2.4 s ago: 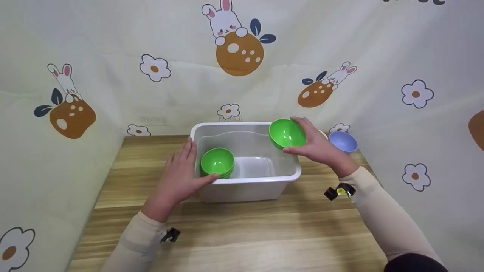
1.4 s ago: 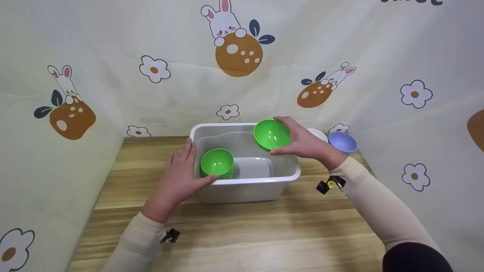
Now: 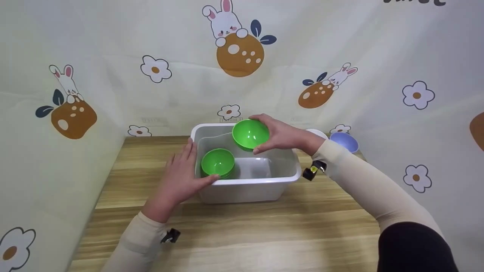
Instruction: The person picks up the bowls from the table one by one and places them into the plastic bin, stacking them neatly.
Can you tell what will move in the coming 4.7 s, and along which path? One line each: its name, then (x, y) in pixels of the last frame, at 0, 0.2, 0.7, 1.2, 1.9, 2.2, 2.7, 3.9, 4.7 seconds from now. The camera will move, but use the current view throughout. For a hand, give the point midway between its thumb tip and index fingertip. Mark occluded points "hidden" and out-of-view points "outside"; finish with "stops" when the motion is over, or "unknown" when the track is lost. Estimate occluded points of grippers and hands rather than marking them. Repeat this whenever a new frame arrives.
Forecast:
green bowl: (250, 135) (246, 136) (236, 136) (228, 138) (220, 146) (218, 151) (216, 156) (215, 160) (217, 160)
right hand: (248, 137) (243, 138) (233, 138) (226, 140) (217, 150) (215, 154) (213, 158) (213, 162) (221, 149)

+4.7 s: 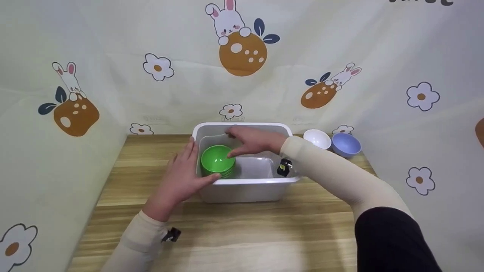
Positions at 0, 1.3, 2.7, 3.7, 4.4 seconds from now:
right hand: (223, 148) (326, 139) (346, 142) (343, 146) (341, 146)

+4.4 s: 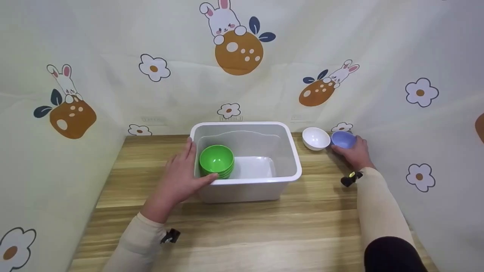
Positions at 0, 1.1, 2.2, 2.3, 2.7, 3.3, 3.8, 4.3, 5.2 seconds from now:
blue bowl: (343, 141) (345, 138) (331, 135) (328, 136) (322, 135) (319, 131) (316, 130) (312, 128) (295, 126)
right hand: (340, 144) (342, 140) (330, 137) (328, 137) (321, 137) (316, 132) (314, 131) (310, 129) (292, 128)

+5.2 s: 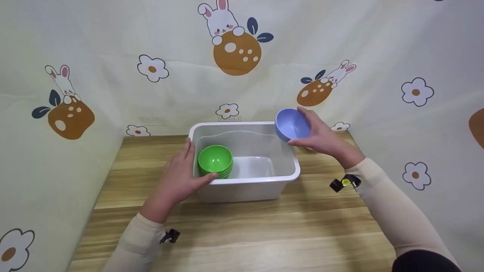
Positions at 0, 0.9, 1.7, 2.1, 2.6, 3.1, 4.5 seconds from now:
blue bowl: (293, 125) (272, 125) (261, 123) (254, 122) (241, 131) (232, 132) (220, 141)
right hand: (290, 127) (269, 127) (259, 125) (251, 124) (239, 133) (230, 134) (218, 142)

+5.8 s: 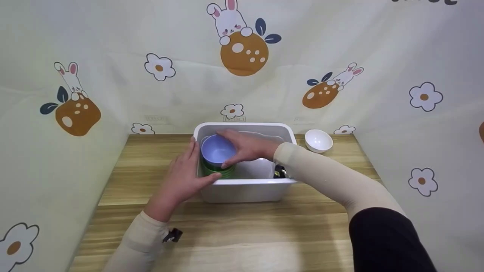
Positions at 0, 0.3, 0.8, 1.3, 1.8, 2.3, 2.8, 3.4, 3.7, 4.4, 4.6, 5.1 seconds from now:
right hand: (216, 151) (215, 151) (215, 154) (214, 156) (215, 159) (218, 158) (233, 145) (289, 128) (305, 135) (315, 142) (319, 143) (317, 146)

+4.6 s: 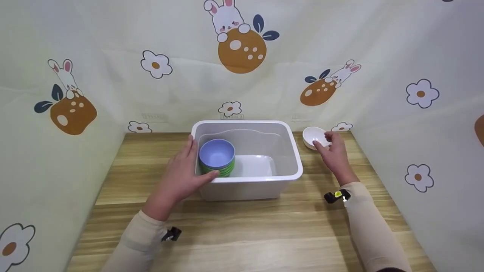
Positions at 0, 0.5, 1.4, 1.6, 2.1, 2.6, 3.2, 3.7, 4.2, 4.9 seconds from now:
white bowl: (315, 138) (316, 138) (314, 137) (314, 136) (313, 137) (313, 137) (310, 144) (309, 146) (311, 146) (317, 141)
right hand: (316, 140) (315, 143) (311, 141) (311, 140) (311, 140) (310, 141) (305, 146) (304, 149) (306, 150) (313, 144)

